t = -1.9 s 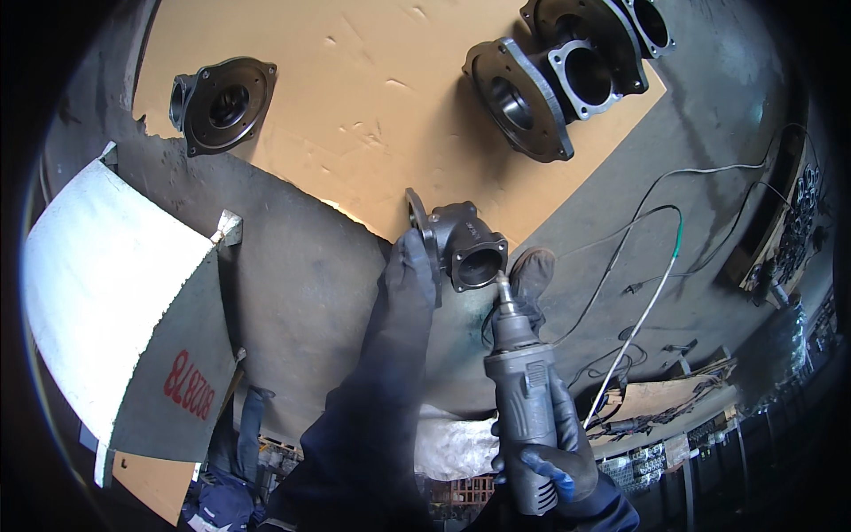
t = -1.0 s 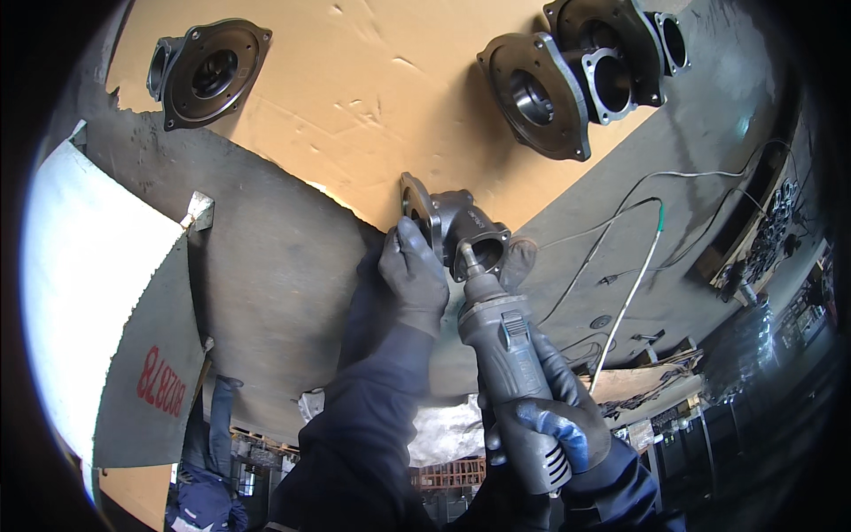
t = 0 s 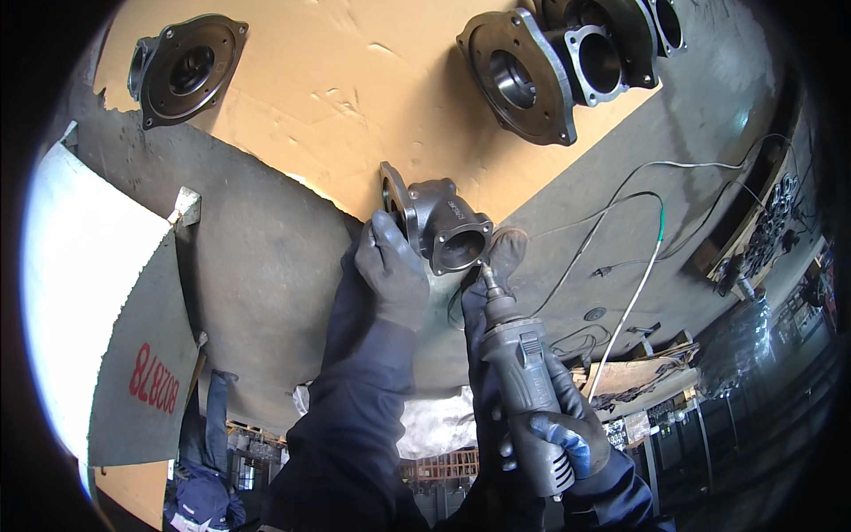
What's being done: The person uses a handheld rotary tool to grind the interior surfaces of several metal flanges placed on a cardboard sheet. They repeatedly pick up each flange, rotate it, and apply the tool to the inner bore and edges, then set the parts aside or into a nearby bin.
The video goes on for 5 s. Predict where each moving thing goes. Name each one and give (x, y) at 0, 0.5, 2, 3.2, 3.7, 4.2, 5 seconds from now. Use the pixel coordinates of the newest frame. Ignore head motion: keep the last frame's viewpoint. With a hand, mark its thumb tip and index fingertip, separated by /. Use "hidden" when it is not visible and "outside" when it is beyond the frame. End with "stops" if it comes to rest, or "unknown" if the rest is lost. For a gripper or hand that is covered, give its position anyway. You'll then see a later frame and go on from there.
gray handheld rotary grinder: (525, 380) (508, 391) (543, 415) (480, 383) (457, 400) (444, 393) (449, 373)
dark metal flanged housing: (435, 222) (435, 222) (432, 205) (429, 227) stops
left hand: (382, 211)/(404, 224) (379, 210)/(403, 221) (412, 256)/(408, 229) (368, 238)/(385, 229) (374, 240)/(392, 231) (388, 242)/(399, 234) (386, 239)/(400, 238)
right hand: (532, 421)/(536, 346) (522, 431)/(516, 354) (547, 451)/(544, 391) (476, 419)/(499, 352) (456, 444)/(477, 369) (438, 433)/(463, 357) (451, 408)/(456, 339)

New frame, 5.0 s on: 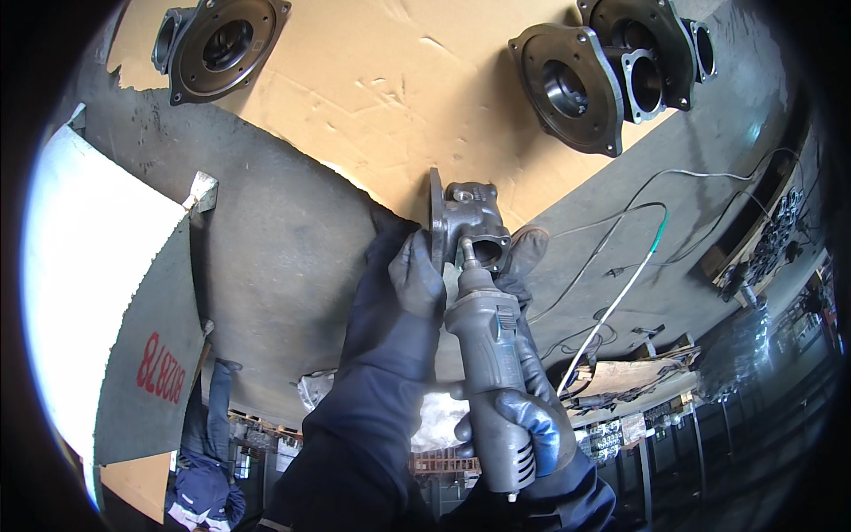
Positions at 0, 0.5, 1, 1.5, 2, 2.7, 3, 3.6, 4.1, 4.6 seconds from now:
gray handheld rotary grinder: (492, 366) (521, 374) (526, 360) (550, 383) (555, 380) (537, 335) (536, 333) (549, 349) (546, 336) (534, 326)
dark metal flanged housing: (465, 222) (460, 223) (458, 224) (460, 224) (464, 213) (466, 217) (467, 219) (456, 223) outside outside
left hand: (419, 232)/(432, 232) (403, 238)/(413, 231) (408, 236)/(415, 229) (414, 202)/(445, 200) (460, 274)/(450, 243) (427, 273)/(405, 247) (422, 253)/(412, 235) (450, 240)/(457, 237) outside outside
right hand: (499, 399)/(495, 333) (542, 414)/(519, 358) (540, 390)/(524, 340) (566, 422)/(555, 355) (563, 425)/(556, 357) (539, 375)/(547, 306) (536, 373)/(547, 301) (560, 380)/(547, 338) (556, 363)/(526, 344) (544, 363)/(506, 339)

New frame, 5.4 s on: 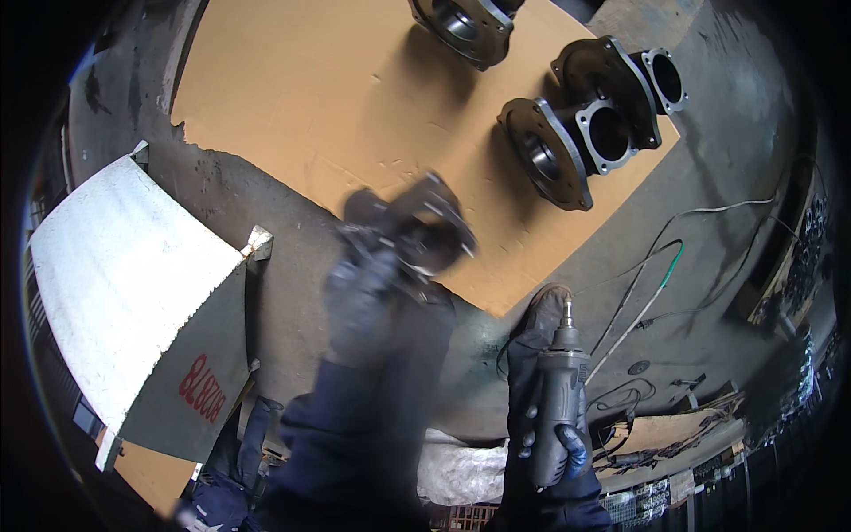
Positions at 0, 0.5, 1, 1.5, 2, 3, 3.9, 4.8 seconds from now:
gray handheld rotary grinder: (558, 398) (565, 431) (560, 416) (562, 403) (557, 425) (522, 408) (519, 402) (525, 380)
dark metal flanged housing: (410, 231) (505, 281) (507, 282) (506, 282) (508, 280) (478, 258) stops
left hand: (380, 259)/(386, 232) (501, 300)/(487, 278) (478, 282)/(486, 279) (481, 282)/(483, 280) (496, 280)/(492, 279) (427, 251)/(450, 263) (435, 255)/(455, 267) (436, 253)/(458, 271)
right hand: (562, 429)/(559, 387) (561, 467)/(580, 411) (557, 445)/(577, 386) (565, 431)/(572, 376) (559, 460)/(571, 399) (526, 448)/(538, 379) (521, 440)/(535, 375) (524, 429)/(544, 353)

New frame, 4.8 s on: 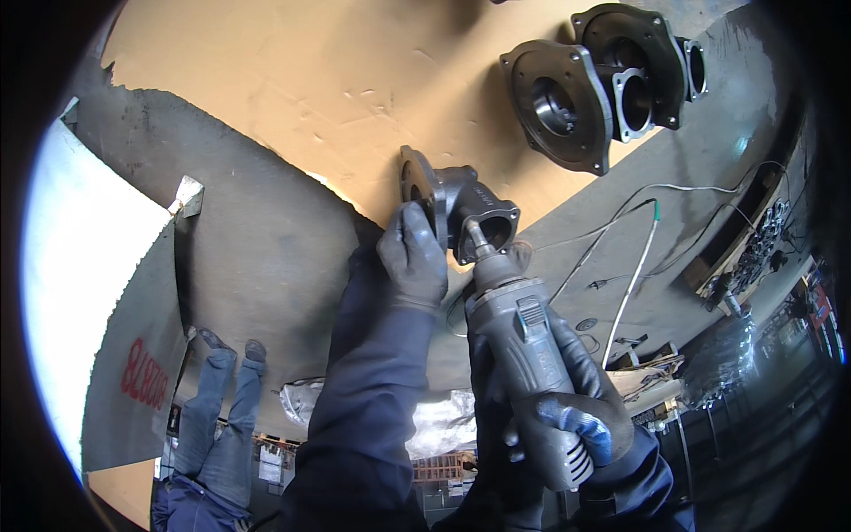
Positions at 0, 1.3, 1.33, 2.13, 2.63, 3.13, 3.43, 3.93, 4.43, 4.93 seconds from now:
gray handheld rotary grinder: (524, 355) (517, 377) (518, 376) (520, 364) (543, 398) (563, 405) (563, 405) (537, 402) (510, 400) (497, 378)
dark metal flanged housing: (456, 209) (451, 220) (451, 219) (451, 222) (448, 221) (449, 230) (429, 218) (418, 239) (441, 241) (442, 240)
left hand: (409, 204)/(430, 224) (405, 229)/(418, 219) (405, 229)/(419, 220) (413, 238)/(425, 223) (407, 220)/(418, 215) (423, 219)/(435, 209) (413, 258)/(405, 226) (413, 280)/(399, 250) (420, 288)/(405, 260) (425, 290)/(408, 264)
right hand: (533, 411)/(537, 323) (524, 414)/(537, 338) (524, 415)/(537, 338) (521, 406)/(534, 326) (551, 438)/(548, 371) (570, 445)/(565, 385) (570, 442)/(571, 380) (543, 447)/(543, 379) (512, 446)/(526, 369) (494, 423)/(514, 347)

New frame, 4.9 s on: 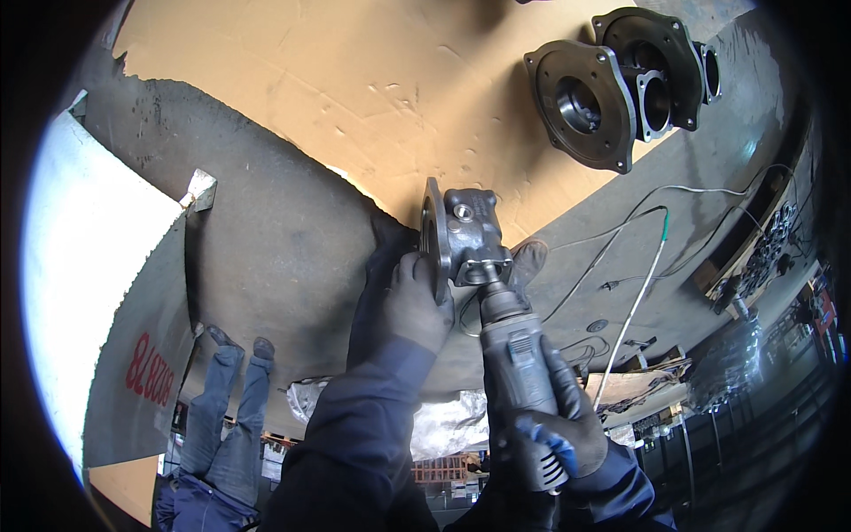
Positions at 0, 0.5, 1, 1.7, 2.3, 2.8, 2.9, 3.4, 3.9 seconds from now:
gray handheld rotary grinder: (520, 375) (506, 386) (532, 390) (561, 378) (531, 369) (529, 346) (530, 349) (555, 339) (612, 330)
dark metal flanged housing: (463, 237) (464, 235) (456, 228) (465, 208) (458, 234) (457, 233) (457, 233) (456, 228) (450, 228)
left hand: (446, 287)/(429, 261) (441, 284)/(428, 258) (435, 273)/(421, 248) (430, 257)/(431, 230) (429, 266)/(433, 241) (432, 266)/(433, 242) (432, 266)/(432, 243) (428, 263)/(428, 235) (423, 264)/(420, 233)
right hand: (517, 420)/(535, 344) (507, 424)/(527, 354) (533, 438)/(549, 357) (567, 431)/(571, 350) (532, 415)/(543, 339) (527, 388)/(539, 314) (530, 391)/(537, 318) (546, 412)/(554, 329) (616, 364)/(592, 312)

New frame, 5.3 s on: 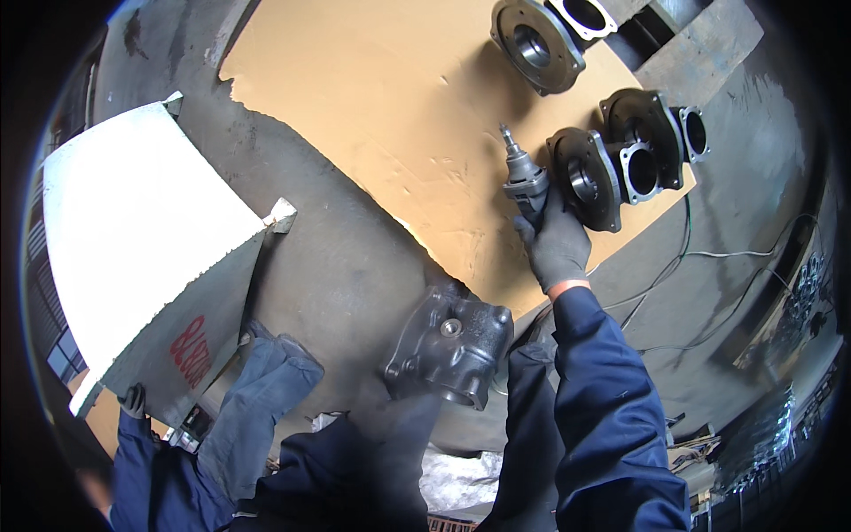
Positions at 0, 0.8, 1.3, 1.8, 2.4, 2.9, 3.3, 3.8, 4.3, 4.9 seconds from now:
gray handheld rotary grinder: (528, 189) (546, 216) stops
dark metal flanged housing: (449, 346) hidden outside hidden hidden (114, 311) (150, 244) (161, 222) (96, 275) hidden
left hand: (426, 386)/(420, 360) outside outside unknown
right hand: (521, 224)/(551, 189) outside unknown

